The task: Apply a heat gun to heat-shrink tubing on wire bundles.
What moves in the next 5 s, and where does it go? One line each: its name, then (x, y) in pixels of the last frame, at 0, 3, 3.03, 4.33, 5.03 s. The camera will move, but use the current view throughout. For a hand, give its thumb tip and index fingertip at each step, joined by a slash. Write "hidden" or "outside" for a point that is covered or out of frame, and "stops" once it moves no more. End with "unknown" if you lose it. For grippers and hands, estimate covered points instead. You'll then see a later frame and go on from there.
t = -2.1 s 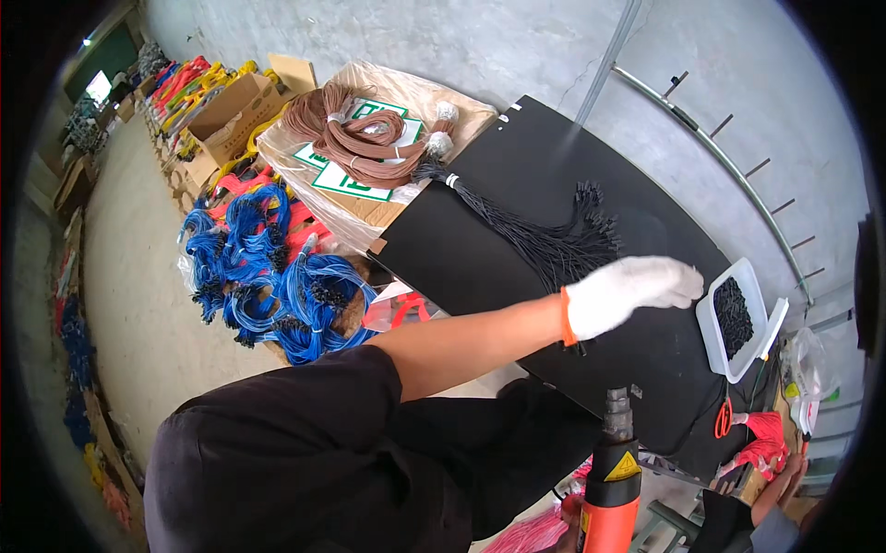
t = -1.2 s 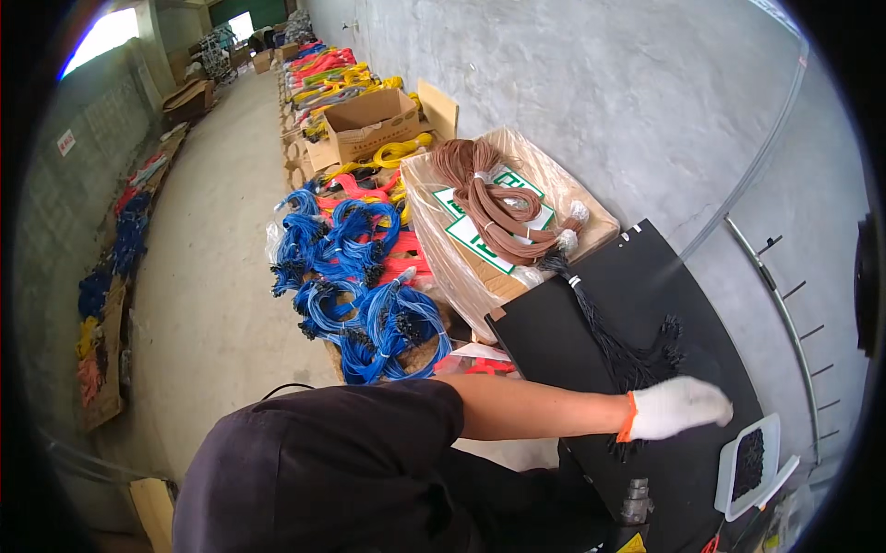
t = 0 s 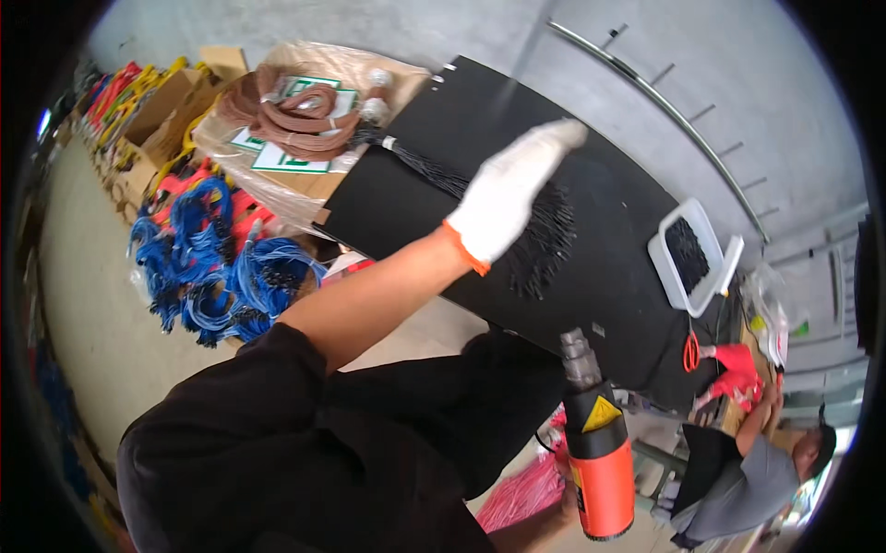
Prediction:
orange and black heat gun: (599, 459) (673, 361) (672, 360) (675, 338) (666, 324)
left hand: (560, 156)/(587, 144) (474, 426)/(460, 415) stops
right hand: (569, 456)/(581, 438) (665, 413)/(682, 390) (663, 412)/(681, 389) (664, 399)/(682, 364) (656, 378)/(676, 354)

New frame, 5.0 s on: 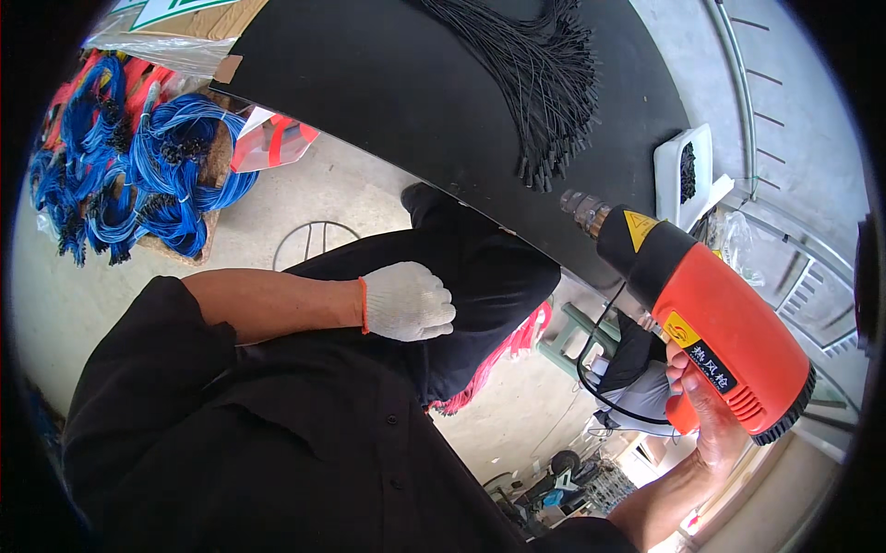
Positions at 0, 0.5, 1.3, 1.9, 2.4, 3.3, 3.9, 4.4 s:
orange and black heat gun: (705, 314) (708, 312) (707, 296) (711, 304) (712, 303) (691, 309) (688, 313) (680, 323)
bundle of black wires: (527, 61) (527, 61) (527, 61) (527, 61) (527, 61) (540, 45) (542, 49) (534, 50)
left hand: (446, 331)/(427, 317) (447, 331)/(430, 317) (449, 332)/(432, 317) (451, 331)/(434, 317) (452, 331)/(435, 316) (521, 129)/(530, 140) (517, 144)/(524, 159) (506, 148)/(510, 163)
right hand: (685, 377)/(698, 341) (687, 380)/(704, 343) (694, 360)/(703, 330) (692, 367)/(709, 331) (696, 365)/(711, 329) (676, 369)/(691, 339) (670, 369)/(684, 340) (665, 383)/(713, 328)

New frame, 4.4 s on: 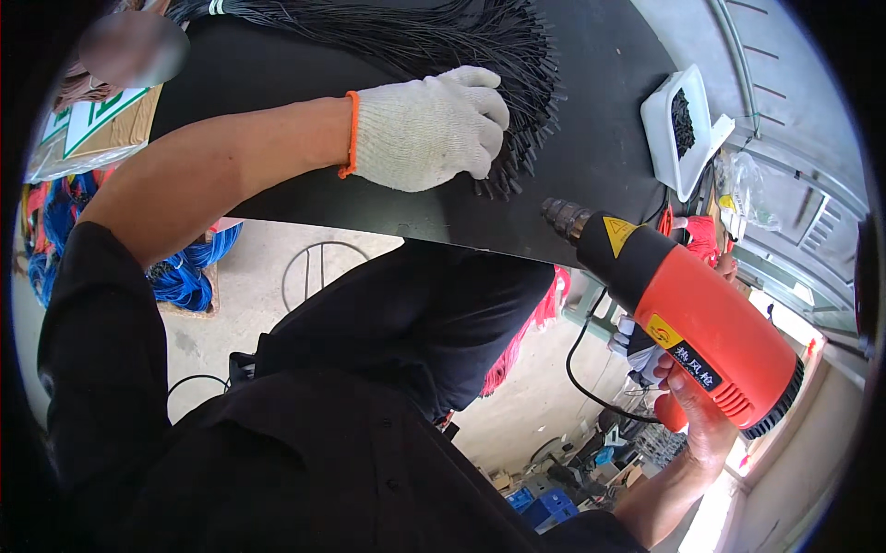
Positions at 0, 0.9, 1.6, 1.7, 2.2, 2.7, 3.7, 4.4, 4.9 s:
orange and black heat gun: (685, 315) (682, 308) (679, 309) (678, 307) (676, 316) (685, 310) (686, 285) (683, 293) (696, 306)
left hand: (460, 158)/(469, 173) (460, 159)/(469, 176) (476, 148)/(514, 155) (474, 149)/(511, 157) (470, 158)/(494, 170) (460, 156)/(470, 166) (460, 171)/(480, 170) (466, 150)/(494, 129) (468, 119)/(513, 101)
right hand: (669, 385)/(723, 316) (669, 370)/(690, 330) (669, 368)/(687, 332) (670, 369)/(694, 330) (663, 385)/(720, 319) (666, 371)/(685, 331) (675, 344)/(687, 312) (671, 348)/(691, 303) (681, 360)/(694, 325)

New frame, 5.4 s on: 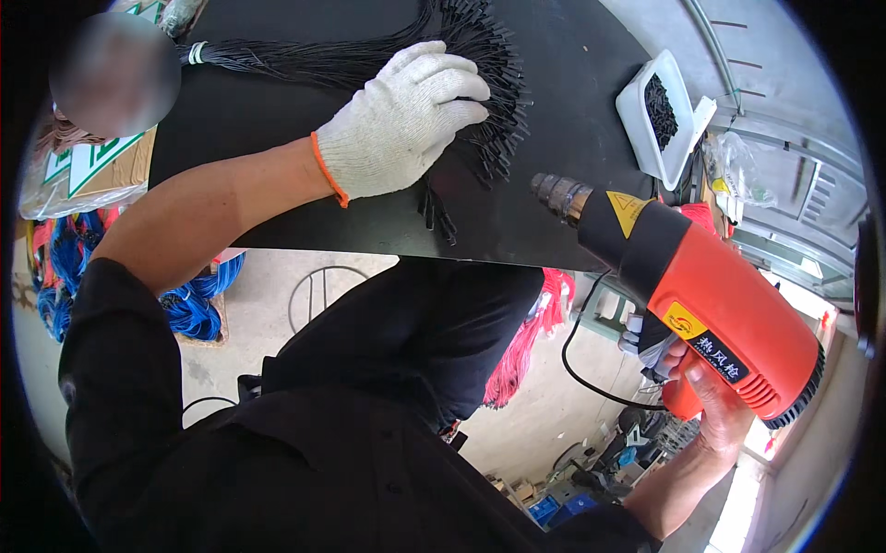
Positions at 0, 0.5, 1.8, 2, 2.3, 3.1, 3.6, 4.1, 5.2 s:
orange and black heat gun: (703, 297) (731, 310) (695, 270) (694, 265) (686, 265) (689, 268) (683, 291) (686, 280) (669, 255)
bundle of black wires: (396, 58) (407, 57) (414, 71) (414, 65) (414, 71) (421, 45) (417, 54) (407, 67) (404, 63)
left hand: (441, 125)/(483, 111) (448, 147)/(485, 135) (433, 166)/(452, 174) (438, 156)/(460, 161) (428, 188)/(436, 190) (449, 128)/(480, 113) (439, 131)/(458, 129) (422, 170)/(440, 169) (442, 138)/(475, 125)
right hand: (686, 366)/(701, 319) (715, 380)/(727, 331) (688, 335)/(700, 297) (688, 327)/(699, 291) (680, 331)/(695, 293) (688, 322)/(715, 265) (674, 354)/(707, 297) (677, 350)/(690, 312) (667, 314)/(672, 292)

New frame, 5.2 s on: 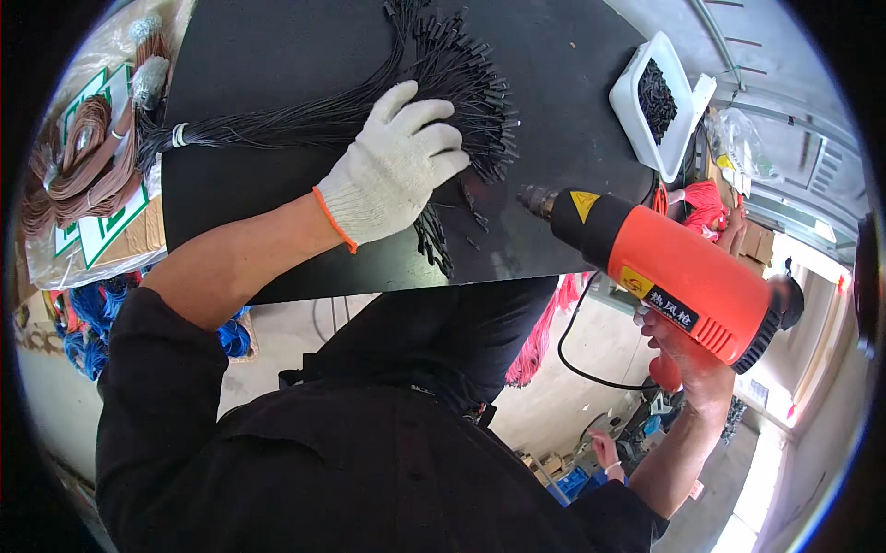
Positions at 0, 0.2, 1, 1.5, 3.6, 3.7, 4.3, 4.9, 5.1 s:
orange and black heat gun: (658, 267) (663, 264) (665, 248) (664, 242) (638, 270) (637, 269) (637, 273) (639, 259) (624, 244)
left hand: (432, 172)/(463, 156) (435, 192)/(459, 178) (438, 190)/(450, 176) (438, 188)/(450, 172) (440, 225)/(429, 209) (440, 225)/(428, 209) (441, 181)/(442, 163) (449, 182)/(449, 157) (445, 175)/(446, 154)
right hand: (653, 325)/(661, 301) (656, 326)/(667, 300) (660, 310)/(672, 282) (664, 304)/(674, 275) (637, 319)/(654, 286) (638, 315)/(657, 283) (630, 331)/(643, 309) (627, 322)/(644, 284) (616, 303)/(633, 273)

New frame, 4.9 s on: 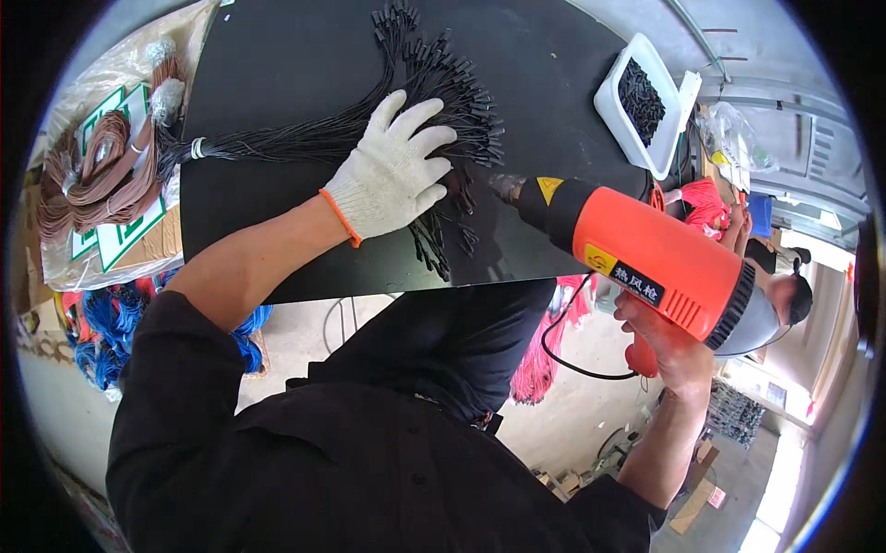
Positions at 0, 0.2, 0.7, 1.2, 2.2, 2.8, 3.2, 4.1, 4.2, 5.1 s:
orange and black heat gun: (629, 249) (611, 235) (618, 249) (619, 255) (640, 226) (633, 202) (633, 201) (654, 222) (654, 213) (657, 188)
bundle of black wires: (379, 113) (375, 113) (376, 114) (377, 107) (376, 108) (382, 113) (393, 132) stops
left hand: (443, 190)/(442, 167) (438, 184)/(438, 165) (443, 192)/(454, 161) (433, 192)/(440, 173) (435, 196)/(437, 182) (443, 202)/(473, 183) outside unknown
right hand: (621, 312)/(636, 274) (608, 293)/(623, 263) (619, 303)/(630, 284) (612, 308)/(622, 290) (632, 267)/(635, 258) (627, 246)/(632, 237) (632, 241)/(637, 229) (662, 286)/(684, 251) (660, 279)/(679, 247) (669, 242)/(672, 230)

